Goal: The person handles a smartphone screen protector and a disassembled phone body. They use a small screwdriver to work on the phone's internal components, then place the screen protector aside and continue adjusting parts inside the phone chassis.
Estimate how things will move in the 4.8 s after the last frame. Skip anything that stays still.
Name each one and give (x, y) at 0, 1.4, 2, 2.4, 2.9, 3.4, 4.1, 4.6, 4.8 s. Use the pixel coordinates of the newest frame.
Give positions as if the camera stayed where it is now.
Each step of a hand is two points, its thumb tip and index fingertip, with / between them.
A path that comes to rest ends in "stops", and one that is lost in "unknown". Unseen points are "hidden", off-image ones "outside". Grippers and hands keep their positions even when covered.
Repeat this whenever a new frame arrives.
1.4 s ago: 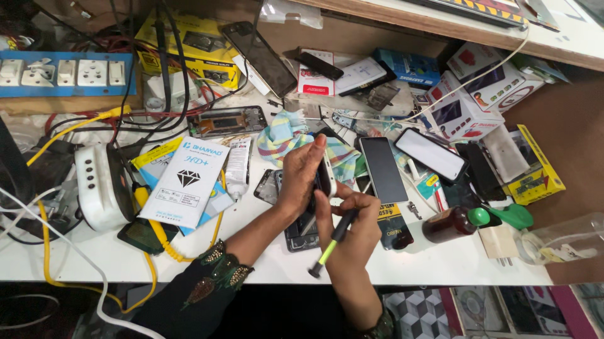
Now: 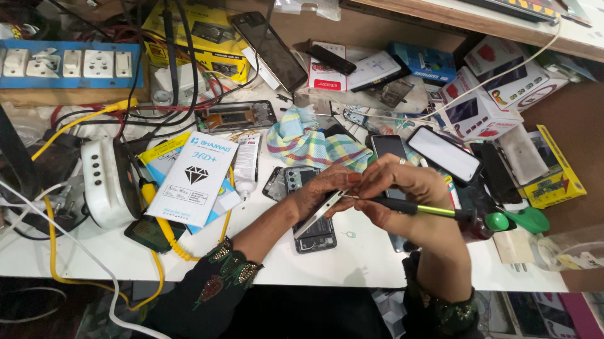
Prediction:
white smartphone with printed screen protector: (319, 214) (317, 215) (316, 214) (316, 194) (304, 175) (342, 176) (335, 184) stops
black and green screwdriver: (413, 208) (405, 207) (403, 210) (403, 239) (321, 235) (395, 190) (378, 190) (378, 190) (375, 187)
left hand: (349, 174)/(359, 198) (344, 178)/(359, 197) (344, 174)/(353, 198) (331, 144)/(335, 172) (288, 119)/(302, 146) (289, 119)/(291, 128) (314, 139)/(318, 130) (315, 142)/(318, 135) (316, 143)/(317, 137)
right hand: (362, 209)/(368, 203) (358, 212)/(367, 204) (359, 212)/(368, 204) (370, 206)/(370, 201) (300, 204)/(316, 193) (362, 171)/(358, 178) (352, 173)/(346, 178) stops

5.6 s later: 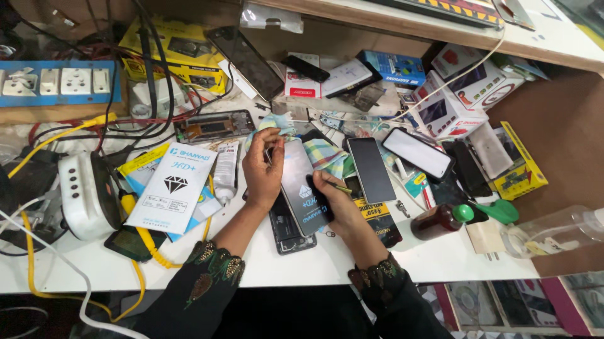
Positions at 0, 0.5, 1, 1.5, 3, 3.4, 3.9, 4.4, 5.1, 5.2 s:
white smartphone with printed screen protector: (304, 187) (302, 192) (306, 200) (307, 201) (306, 200) (327, 189) (325, 177) (328, 179) stops
black and green screwdriver: (334, 185) (332, 182) (333, 183) (333, 186) (333, 186) (354, 181) (347, 178) (351, 179) stops
left hand: (281, 144)/(277, 129) (290, 144)/(282, 127) (301, 150)/(293, 135) (300, 148)/(289, 129) (288, 141)/(298, 147) (283, 148)/(306, 150) (290, 156)/(298, 161) stops
right hand: (315, 174)/(310, 180) (309, 175)/(304, 175) (310, 170)/(304, 174) (306, 173)/(304, 174) (309, 172)/(303, 173) (322, 171)/(325, 171) (322, 166)/(329, 159) stops

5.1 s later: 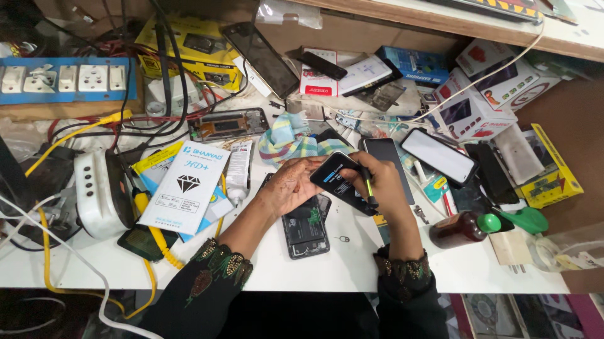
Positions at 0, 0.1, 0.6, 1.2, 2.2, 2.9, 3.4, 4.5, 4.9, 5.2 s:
white smartphone with printed screen protector: (345, 183) (346, 183) (346, 184) (342, 180) (344, 184) (328, 192) (330, 193) (339, 173) (348, 186) (349, 189)
black and green screwdriver: (368, 185) (368, 186) (365, 186) (366, 176) (365, 168) (352, 173) (354, 171) (374, 165) stops
pastel checked cloth: (300, 142) (300, 142) (300, 142) (300, 142) (300, 142) (300, 142) (300, 142) (300, 142) (300, 142) (312, 159)
left hand: (303, 162)/(314, 167) (303, 162)/(314, 166) (310, 167)/(322, 166) (311, 153)/(329, 144) (322, 157)/(321, 144) (319, 155)/(311, 147) (316, 149)/(305, 138) (376, 197)/(383, 178) (367, 194)/(372, 165) (311, 177)/(310, 147)
right hand: (342, 172)/(348, 164) (342, 171)/(348, 163) (340, 172)/(348, 162) (339, 163)/(345, 161) (341, 160)/(342, 163) (327, 162)/(326, 168) (329, 162)/(327, 168) (346, 158)/(345, 161) (349, 160)/(351, 163) (352, 157)/(349, 163)

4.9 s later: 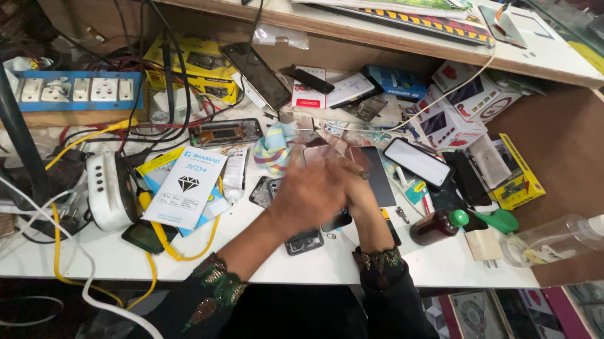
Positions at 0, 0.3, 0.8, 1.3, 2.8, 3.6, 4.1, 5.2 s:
white smartphone with printed screen protector: (329, 186) (330, 190) (333, 180) (326, 158) (298, 151) (291, 154) stops
black and green screwdriver: (355, 170) (353, 171) (362, 165) hidden (344, 227) (338, 224) (331, 226) (319, 225)
pastel checked cloth: (278, 151) (289, 148) (284, 153) (276, 149) (298, 174) stops
left hand: (342, 188)/(344, 161) (294, 175)/(293, 148) (277, 173)/(272, 171) (281, 172)/(276, 153) (264, 144)/(270, 146) (258, 149)/(255, 130) (274, 171)/(277, 164) (281, 165)/(274, 160)
right hand: (330, 163)/(332, 166) (332, 160)/(330, 165) (342, 154)/(342, 160) (351, 149)/(354, 152) (339, 204)/(351, 199) (327, 207)/(335, 205) (322, 207)/(330, 203) (308, 206)/(320, 191)

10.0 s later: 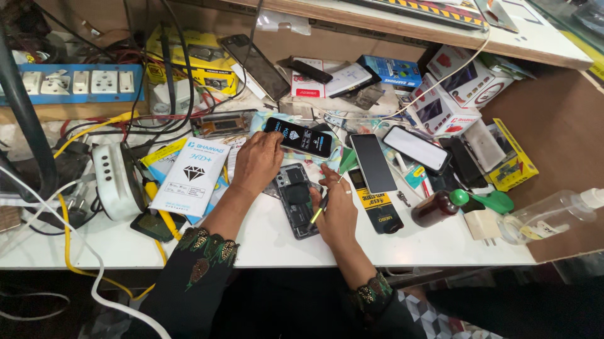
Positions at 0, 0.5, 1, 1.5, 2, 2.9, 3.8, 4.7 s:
black and green screwdriver: (323, 204) (323, 205) (323, 207) (330, 210) (332, 212) (366, 206) (381, 174) (378, 179)
right hand: (312, 189)/(323, 169) (311, 190)/(322, 169) (312, 192)/(324, 170) (319, 191)/(329, 188) (323, 191)/(331, 188) (333, 194)/(376, 178) (406, 168)/(372, 155) (395, 170)/(364, 161)

